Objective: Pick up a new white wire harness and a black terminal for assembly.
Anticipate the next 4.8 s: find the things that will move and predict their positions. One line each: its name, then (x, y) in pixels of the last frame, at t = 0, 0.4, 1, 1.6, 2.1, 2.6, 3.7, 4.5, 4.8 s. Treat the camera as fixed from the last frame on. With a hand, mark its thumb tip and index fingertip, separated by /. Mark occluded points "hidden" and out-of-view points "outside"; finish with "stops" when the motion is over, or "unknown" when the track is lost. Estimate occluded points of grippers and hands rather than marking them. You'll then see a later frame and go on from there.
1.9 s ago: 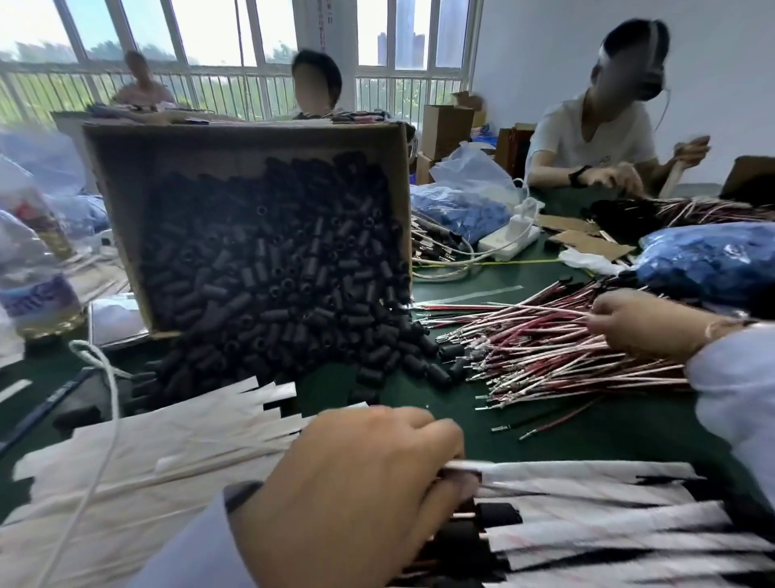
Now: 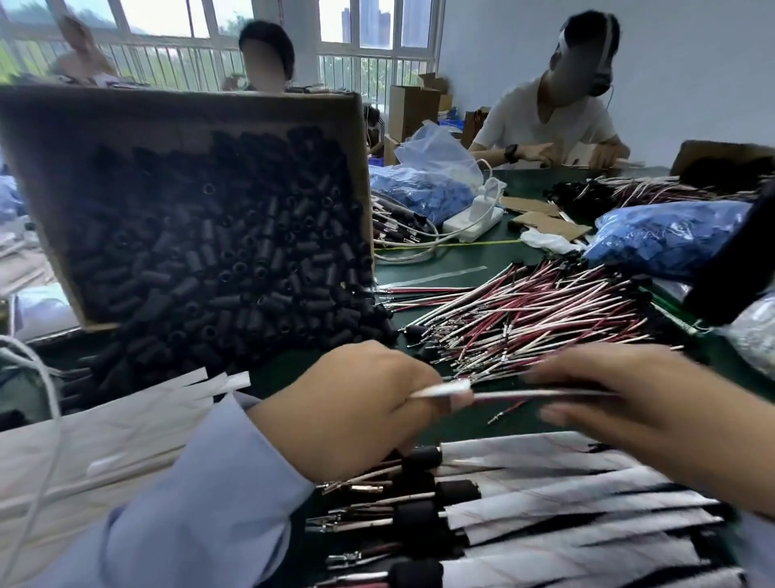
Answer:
red, white and black wire harness: hidden (462, 304) (473, 328) (480, 357) (461, 352) (454, 336) (430, 396) (529, 368) (531, 379)
white insulating sleeve: hidden (397, 297) (393, 316) (383, 351) (404, 352) (229, 337) (506, 405) (609, 398) (622, 403)

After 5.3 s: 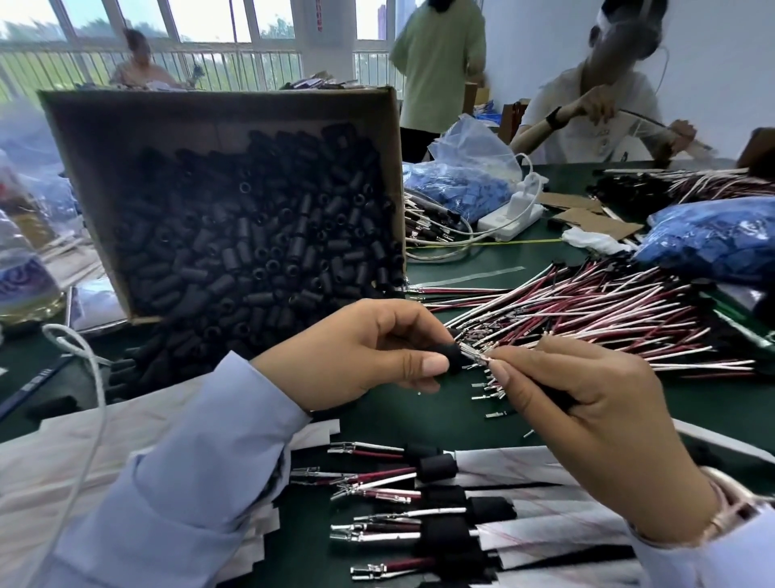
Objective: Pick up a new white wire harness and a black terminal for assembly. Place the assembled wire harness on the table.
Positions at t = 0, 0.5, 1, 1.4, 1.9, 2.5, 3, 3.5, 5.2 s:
red, white and black wire harness: (581, 398) (579, 404) (586, 413) (585, 413) (578, 429) (590, 436) (525, 452) hidden hidden
white insulating sleeve: (690, 430) (683, 425) (671, 433) (670, 436) (657, 448) (663, 455) (572, 435) (572, 435) hidden
short black rubber tube: (443, 356) (434, 362) (429, 391) (426, 370) (446, 394) (490, 406) (472, 473) hidden hidden
red, white and black wire harness: hidden hidden hidden hidden hidden hidden hidden (498, 306) (535, 430)
left hand: (441, 368)/(452, 352) (428, 377)/(444, 356) (427, 396)/(436, 392) (439, 350)/(439, 381) (449, 397)/(457, 389) (511, 395)/(473, 384) (493, 437)/(461, 388) (518, 511)/(525, 488) (505, 405)/(459, 455)
right hand: (500, 367)/(478, 358) (499, 383)/(479, 374) (488, 392)/(469, 403) (488, 375)/(463, 379) (454, 430)/(450, 398) (471, 421)/(449, 379) (548, 391)/(545, 385) (540, 268)/(519, 269) (479, 434)/(487, 441)

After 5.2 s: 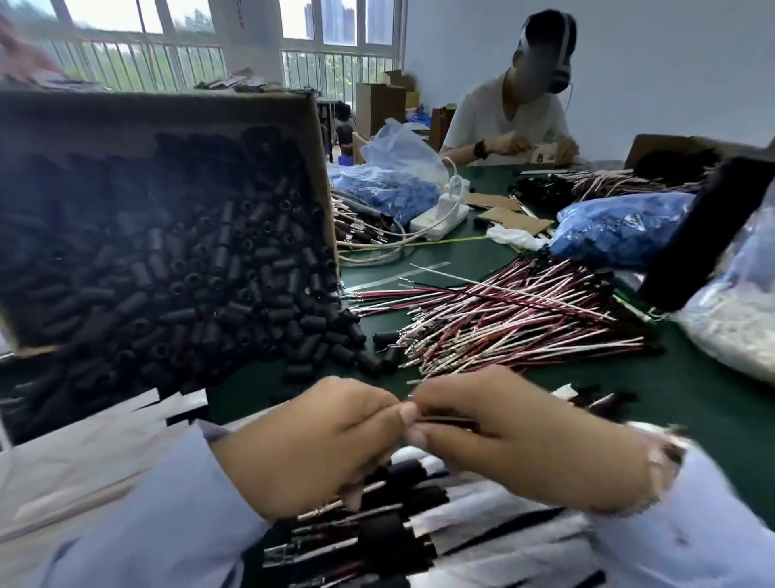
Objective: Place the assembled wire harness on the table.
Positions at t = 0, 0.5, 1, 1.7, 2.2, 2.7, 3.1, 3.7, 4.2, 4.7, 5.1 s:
red, white and black wire harness: (454, 419) (515, 410) (532, 417) (508, 406) (507, 409) (387, 362) (231, 412) (367, 436) (508, 408) stops
white insulating sleeve: hidden hidden (272, 424) (328, 372) (333, 385) (148, 382) (243, 412) (534, 435) (590, 440) (588, 422) (588, 418)
short black rubber tube: hidden hidden hidden hidden hidden hidden hidden hidden (292, 385) (351, 383) (353, 389)
right hand: (405, 430)/(415, 436) (379, 374)/(370, 378) (385, 373)/(374, 363) (402, 383)/(380, 370) (395, 388)/(374, 385) (464, 380)/(452, 395) (416, 422)/(412, 411) (338, 476)/(320, 415) (415, 378)/(380, 361) (417, 384)/(398, 364) (420, 392)/(401, 387)

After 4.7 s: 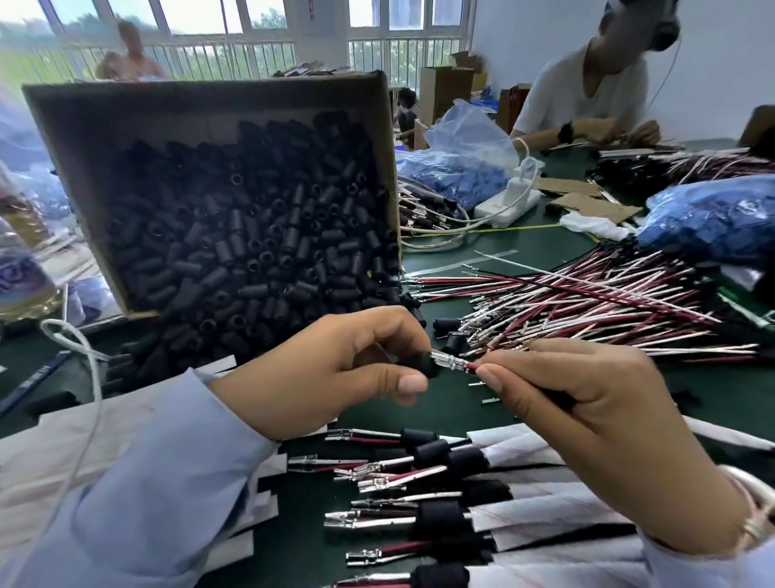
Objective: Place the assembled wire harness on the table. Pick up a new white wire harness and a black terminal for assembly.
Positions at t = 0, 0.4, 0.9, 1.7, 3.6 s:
red, white and black wire harness: (593, 402) (593, 405) (579, 406) (543, 455) hidden
white insulating sleeve: (702, 430) (702, 426) (675, 424) (588, 446) hidden
short black rubber tube: (418, 364) (420, 370) (423, 376) (478, 472) hidden
red, white and black wire harness: (593, 287) (593, 287) (593, 287) (579, 280) (588, 417)
left hand: (430, 381)/(431, 364) (426, 382)/(428, 373) (444, 355)/(424, 383) (448, 483)/(405, 457) (370, 373)/(380, 369)
right hand: (491, 370)/(470, 348) (493, 379)/(471, 372) (461, 384)/(442, 384) (559, 284)/(570, 290) (426, 366)/(409, 359)

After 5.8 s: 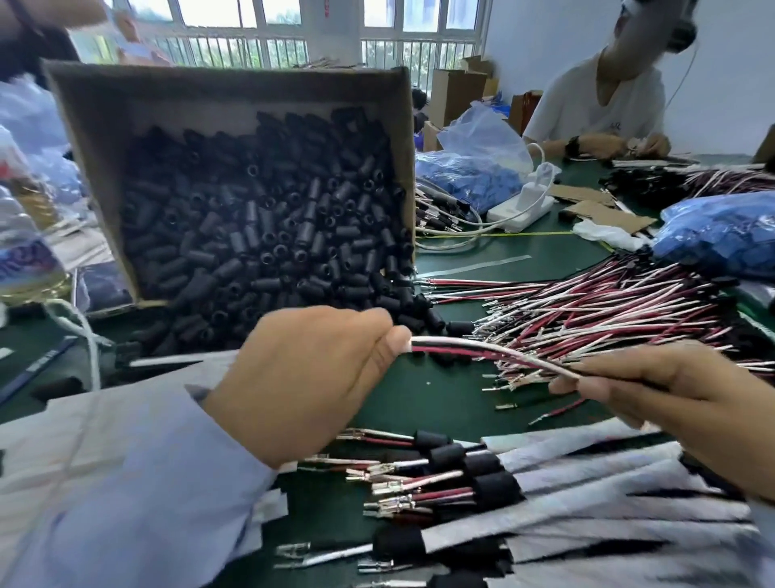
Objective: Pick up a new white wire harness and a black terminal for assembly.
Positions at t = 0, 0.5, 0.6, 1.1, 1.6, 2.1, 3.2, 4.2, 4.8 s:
red, white and black wire harness: hidden (329, 395) (354, 378) (485, 402) (579, 412) (643, 389) (645, 409) (647, 407) (600, 442)
white insulating sleeve: (266, 353) (347, 398) (438, 380) (559, 418) (650, 421) (727, 431) (747, 435) (753, 447) (698, 461)
short black rubber tube: hidden hidden hidden hidden (375, 357) (420, 324) (441, 354) (459, 343) (468, 403)
left hand: (417, 335)/(370, 359) (543, 429)/(494, 443) (550, 367)/(498, 382) (463, 364)/(426, 409) (371, 353)/(364, 338) (435, 343)/(419, 320) (472, 375)/(468, 346) (482, 329)/(481, 338) (497, 423)/(486, 391)

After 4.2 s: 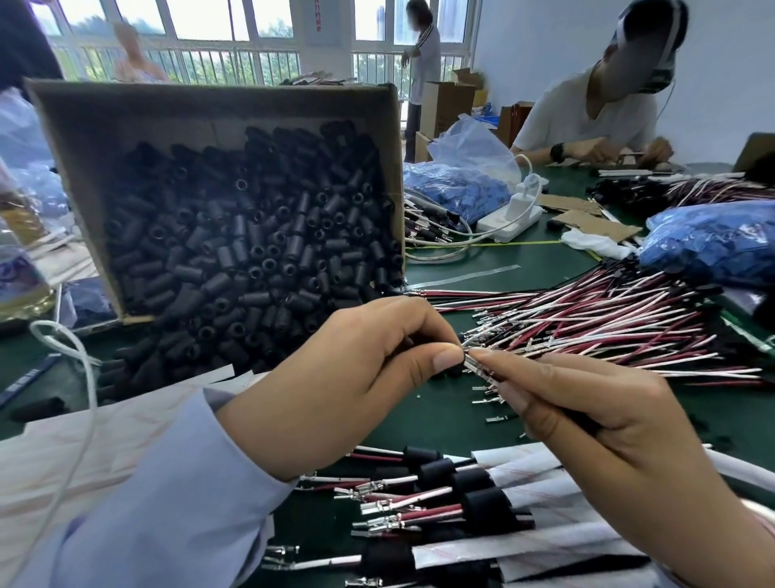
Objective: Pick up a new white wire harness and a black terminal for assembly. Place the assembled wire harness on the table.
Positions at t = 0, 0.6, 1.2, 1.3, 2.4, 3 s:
red, white and black wire harness: (630, 424) (586, 458) (552, 412) hidden hidden hidden
white insulating sleeve: (733, 464) (682, 477) (647, 403) hidden hidden hidden
short black rubber tube: (446, 358) (457, 418) (499, 419) (466, 486) stops
red, white and black wire harness: hidden hidden hidden hidden (622, 379) (562, 374)
left hand: (466, 346)/(466, 354) (484, 439)/(473, 406) (459, 412)/(397, 421) (440, 438)/(388, 434) (596, 537)/(595, 414) (425, 385)/(388, 416)
right hand: (512, 393)/(474, 340) (471, 452)/(450, 404) (456, 445)/(487, 435) (472, 448)/(483, 427) (685, 409)/(719, 388) (690, 403)/(703, 432)

